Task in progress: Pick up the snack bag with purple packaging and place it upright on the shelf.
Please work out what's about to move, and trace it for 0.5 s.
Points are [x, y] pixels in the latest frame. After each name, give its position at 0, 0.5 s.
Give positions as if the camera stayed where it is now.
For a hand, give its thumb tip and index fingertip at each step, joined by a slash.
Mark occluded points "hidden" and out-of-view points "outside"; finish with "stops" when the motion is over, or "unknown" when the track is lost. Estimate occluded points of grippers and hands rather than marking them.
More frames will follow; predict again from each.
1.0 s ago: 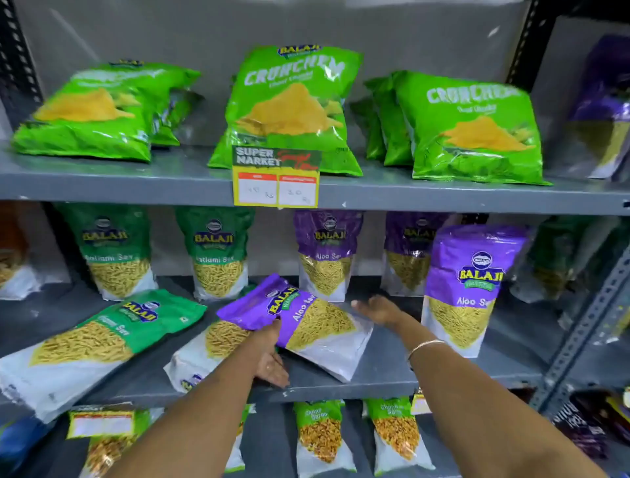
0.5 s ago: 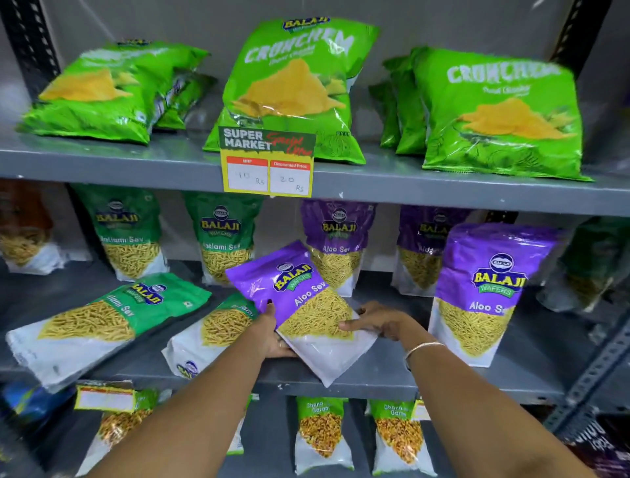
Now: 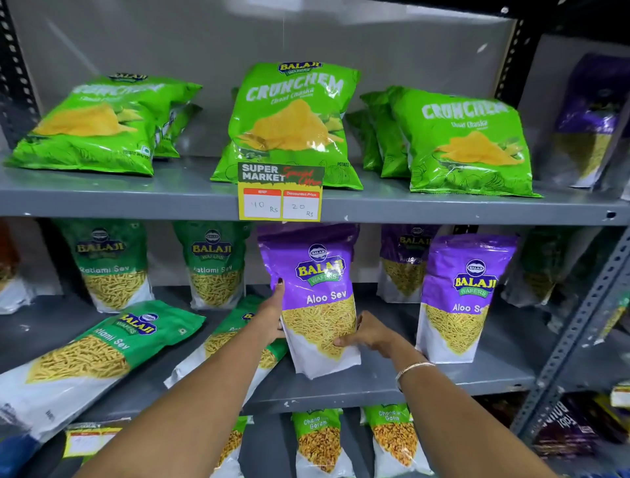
purple Balaji Aloo Sev bag: [315, 298] [350, 297]
left hand: [283, 277]/[289, 297] [320, 284]/[328, 297]
right hand: [329, 348]/[341, 335] [351, 348]/[375, 326]

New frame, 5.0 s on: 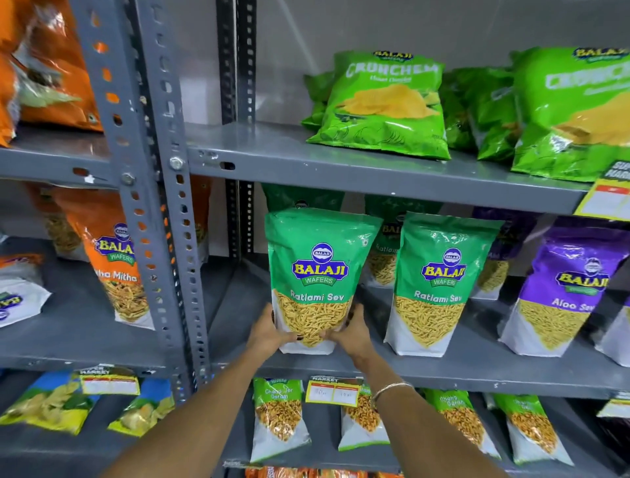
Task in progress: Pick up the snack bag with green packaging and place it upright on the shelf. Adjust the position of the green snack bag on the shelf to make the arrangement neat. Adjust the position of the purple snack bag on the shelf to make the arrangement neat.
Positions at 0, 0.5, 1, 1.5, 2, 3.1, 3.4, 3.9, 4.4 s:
purple Balaji Aloo Sev bag: [563, 294] [563, 294] [563, 294] [563, 294] [563, 294] [562, 289] [548, 290] [539, 291] [530, 294]
green Balaji Ratlami Sev bag: [437, 286] [437, 286] [437, 286] [438, 285] [423, 284] [416, 285] stops
green Balaji Ratlami Sev bag: [317, 282] [299, 281] [297, 277] [281, 277] stops
left hand: [299, 339]/[282, 311] [274, 340]/[264, 318] [273, 332]/[263, 314] [360, 342]/[340, 300] [401, 325]/[390, 319] [470, 322]/[445, 280] [533, 317]/[496, 288] [527, 321]/[509, 310] [535, 319]/[502, 311]
right hand: [320, 337]/[346, 309] [299, 339]/[318, 315] [296, 335]/[318, 310] [412, 330]/[458, 323] [428, 342]/[435, 322] [521, 344]/[551, 335] [560, 345]/[589, 328] [554, 343]/[556, 329] [544, 345]/[549, 330]

